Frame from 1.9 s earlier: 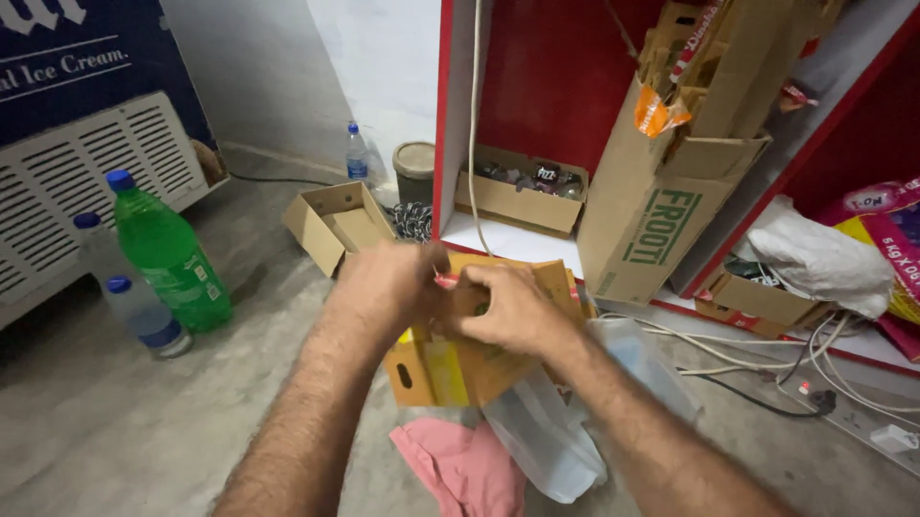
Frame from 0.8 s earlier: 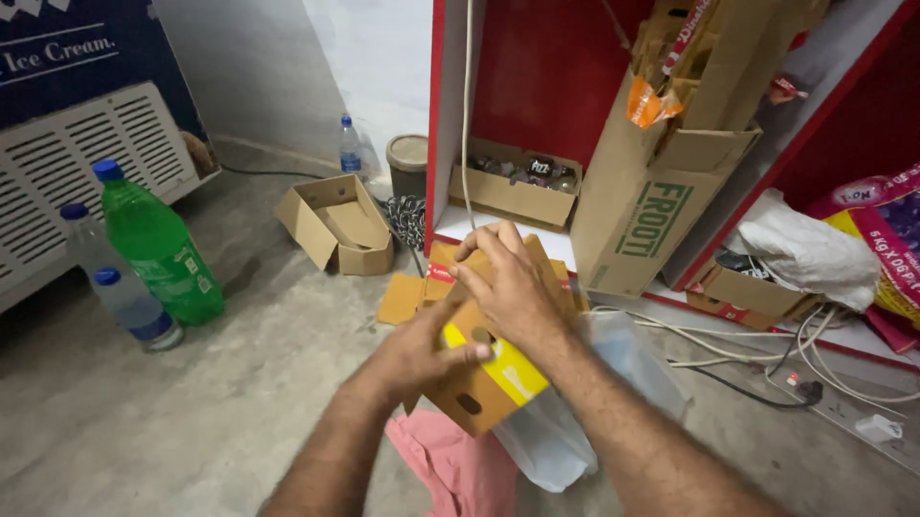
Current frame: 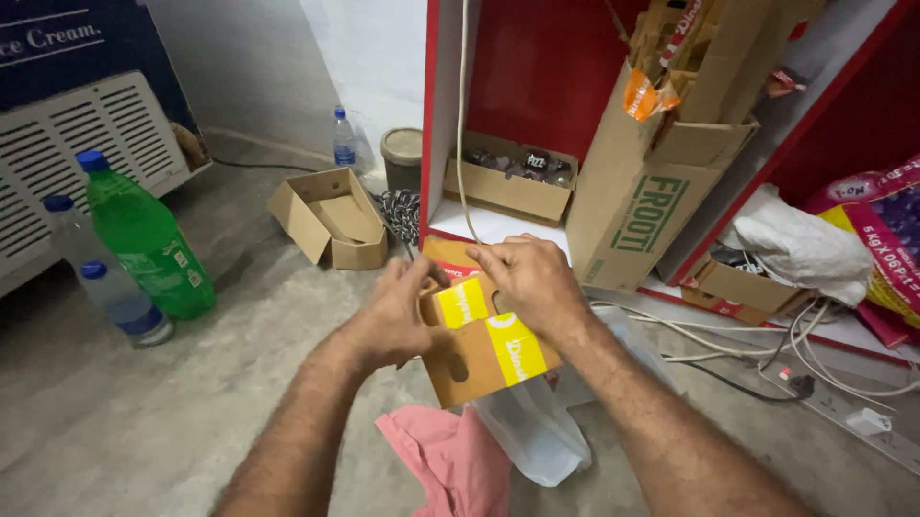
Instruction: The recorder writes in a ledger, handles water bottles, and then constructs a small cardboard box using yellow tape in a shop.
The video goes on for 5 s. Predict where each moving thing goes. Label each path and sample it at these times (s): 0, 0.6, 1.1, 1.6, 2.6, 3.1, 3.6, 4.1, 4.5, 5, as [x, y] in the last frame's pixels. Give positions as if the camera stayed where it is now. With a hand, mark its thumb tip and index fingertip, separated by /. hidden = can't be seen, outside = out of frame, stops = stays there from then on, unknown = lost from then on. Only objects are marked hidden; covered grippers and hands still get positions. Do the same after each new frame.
brown cardboard box with yellow tape: [486, 345] [484, 339] [455, 359] [408, 364] [402, 361] [410, 353] [393, 340] [394, 345] [390, 341] [402, 355]
strip of yellow tape: [506, 342] [508, 332] [503, 380] [402, 273] [409, 310] [463, 392] [438, 346] [416, 343] [401, 337] [412, 349]
left hand: [446, 338]/[438, 278] [402, 313]/[414, 294] [410, 302]/[404, 297] [392, 289]/[381, 247] [415, 361]/[412, 346] [384, 277]/[391, 297] [292, 275]/[324, 290] [293, 263]/[310, 284] [328, 274]/[326, 283] [350, 290]/[359, 295]
right hand: [473, 257]/[482, 263] [473, 259]/[498, 272] [448, 333]/[449, 293] [437, 330]/[452, 311] [423, 322]/[440, 297] [462, 246]/[479, 232] [405, 291]/[448, 233] [412, 294]/[439, 244] [410, 282]/[435, 259] [416, 290]/[459, 267]

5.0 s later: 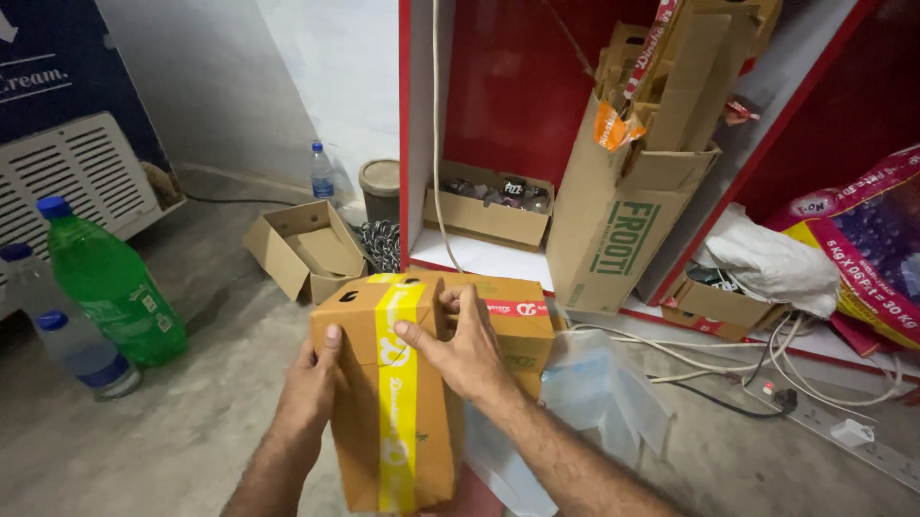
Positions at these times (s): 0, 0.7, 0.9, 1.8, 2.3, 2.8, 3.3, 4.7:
brown cardboard box with yellow tape: [388, 395] [372, 419] [375, 419] [388, 415] stops
strip of yellow tape: [398, 388] [375, 429] [372, 429] [405, 390] [403, 389] [398, 390] [397, 393] [405, 382]
left hand: [332, 330]/[342, 333] [342, 354]/[352, 347] [357, 355]/[347, 345] [396, 442]/[391, 385] [409, 433]/[393, 394] [387, 412]/[377, 389] [388, 397]/[381, 397] [390, 384]/[379, 377]
right hand: [400, 327]/[443, 301] [394, 367]/[430, 334] [399, 376]/[431, 326] [426, 353]/[449, 322] [418, 366]/[438, 322] stops

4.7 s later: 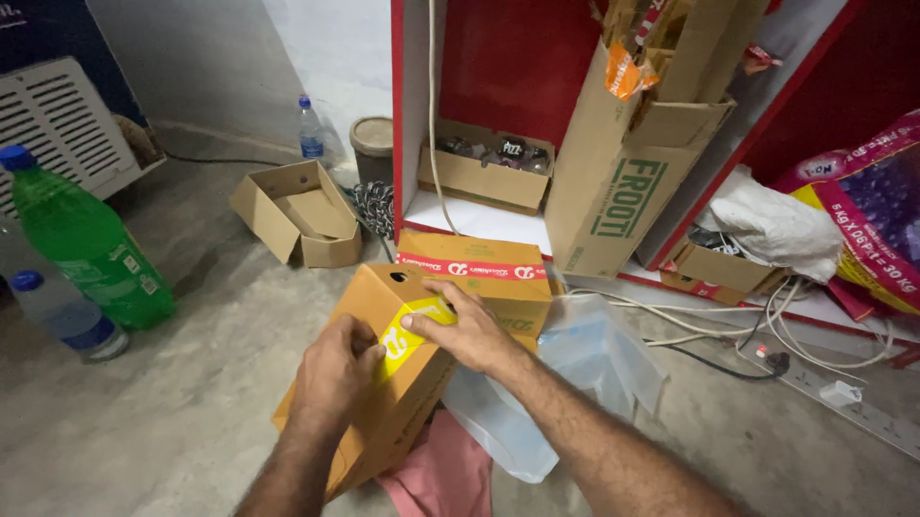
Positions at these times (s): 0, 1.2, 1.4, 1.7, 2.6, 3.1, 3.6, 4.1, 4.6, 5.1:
brown cardboard box with yellow tape: [374, 381] [370, 374] [372, 375] [368, 378] [375, 384] [370, 384] [386, 382] [384, 400] [390, 399] [376, 374]
strip of yellow tape: [394, 349] [393, 338] [394, 338] [389, 338] [383, 364] [387, 362] [404, 351] [419, 366] [409, 374] [415, 345]
left hand: [378, 350]/[366, 344] [372, 343]/[363, 342] [374, 342]/[364, 340] [373, 351]/[367, 350] [384, 353]/[370, 352] [385, 350]/[372, 348] [412, 351]/[382, 347] [428, 381]/[399, 365] [435, 381]/[420, 383] [429, 346]/[397, 362]
right hand: [407, 325]/[428, 282] [401, 367]/[432, 277] [406, 363]/[441, 275] [398, 370]/[425, 277] [406, 376]/[424, 274] [406, 374]/[426, 278] [419, 375]/[438, 284] [435, 401]/[450, 303] [437, 396]/[444, 300] [426, 384]/[443, 288]

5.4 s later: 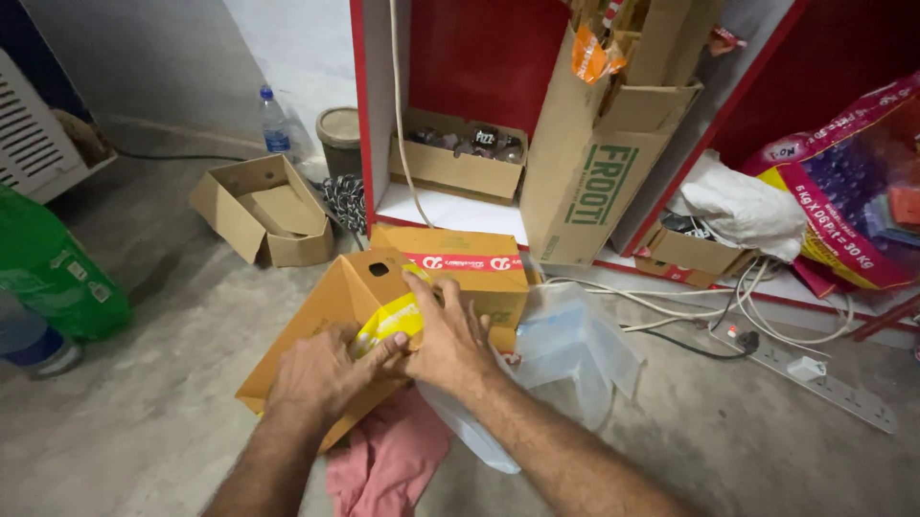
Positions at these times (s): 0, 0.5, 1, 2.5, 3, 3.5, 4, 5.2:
brown cardboard box with yellow tape: [338, 349] [336, 351] [331, 349] [382, 376] [393, 373] [397, 370] stops
strip of yellow tape: [385, 326] [386, 331] [381, 335] [404, 337] [407, 336] [403, 332] [413, 332] [415, 335]
left hand: [402, 346]/[358, 346] [396, 335]/[367, 348] [388, 331]/[357, 356] [388, 327]/[367, 329] [386, 316]/[398, 303] [384, 302]/[378, 300] [393, 312]/[395, 293] [393, 312]/[394, 302]
right hand: [395, 361]/[411, 273] [389, 375]/[404, 276] [376, 377]/[399, 278] [391, 303]/[455, 279] [398, 300]/[454, 281] [393, 294]/[452, 282] [412, 291]/[452, 280] [407, 289]/[447, 280]

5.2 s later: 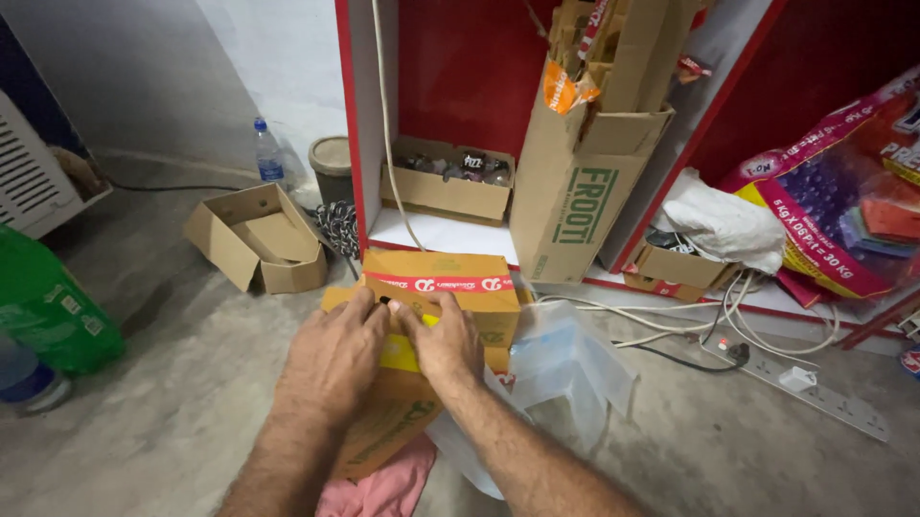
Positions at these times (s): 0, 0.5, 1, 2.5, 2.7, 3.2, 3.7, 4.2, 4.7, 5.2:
brown cardboard box with yellow tape: [388, 391] [388, 397] [380, 396] [398, 388] [401, 387] [382, 406] [359, 430] [366, 435] [388, 428] [387, 433]
strip of yellow tape: [401, 352] [400, 353] [396, 356] [354, 353] [358, 355] [327, 347] [344, 358] [353, 360] [299, 359] [297, 323]
left hand: [378, 330]/[379, 320] [393, 342]/[382, 321] [391, 335]/[391, 329] [333, 340]/[331, 339] [337, 345]/[338, 344] [296, 339]/[297, 337] [323, 338]/[319, 335] [365, 393]/[328, 329] [285, 346]/[242, 316] [307, 335]/[255, 300]
right hand: [392, 307]/[433, 297] [396, 307]/[434, 297] [390, 310]/[433, 300] [429, 283]/[446, 294] [404, 337]/[436, 279] [420, 411]/[415, 382] [407, 419]/[382, 380] [389, 428]/[399, 401] [403, 449]/[423, 418] [341, 405]/[357, 371]

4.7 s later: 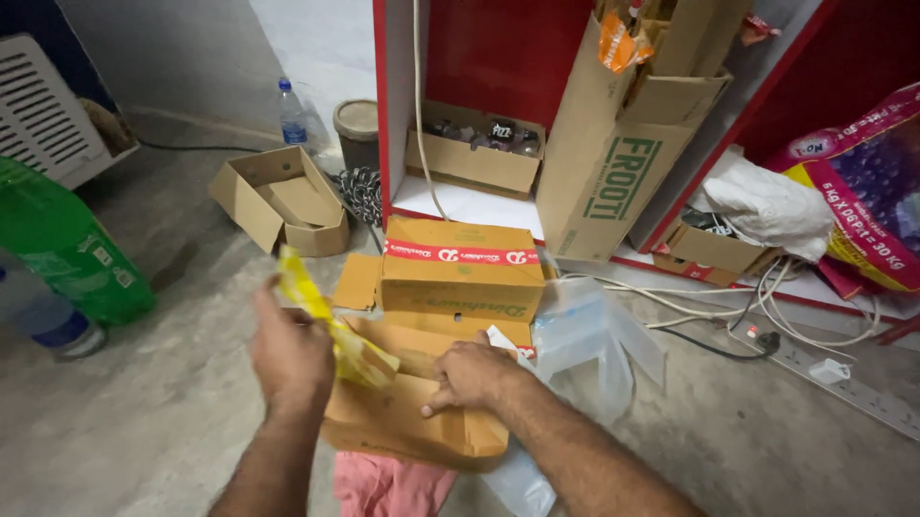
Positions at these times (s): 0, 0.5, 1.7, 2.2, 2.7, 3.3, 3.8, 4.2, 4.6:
brown cardboard box with yellow tape: [414, 398] [416, 403] [436, 432] [424, 427] [408, 422] [420, 423] [416, 428] [422, 422] [416, 443]
strip of yellow tape: [331, 323] [330, 287] [371, 323] [363, 332] [313, 344] [343, 355] [342, 375] [349, 375] [330, 358]
left hand: [317, 310]/[276, 276] [340, 299]/[288, 261] [368, 372]/[356, 315] [357, 362]/[339, 318] [293, 368]/[281, 341] [334, 377]/[313, 350] [352, 399]/[314, 341] [319, 408]/[322, 343] [317, 380]/[295, 335]
right hand: [430, 419]/[449, 390] [372, 372]/[386, 339] [370, 336]/[365, 337] [389, 416]/[405, 387] [405, 441]/[409, 401] [395, 468]/[371, 430] [403, 480]/[397, 469] [410, 480]/[393, 410] [416, 462]/[405, 399]

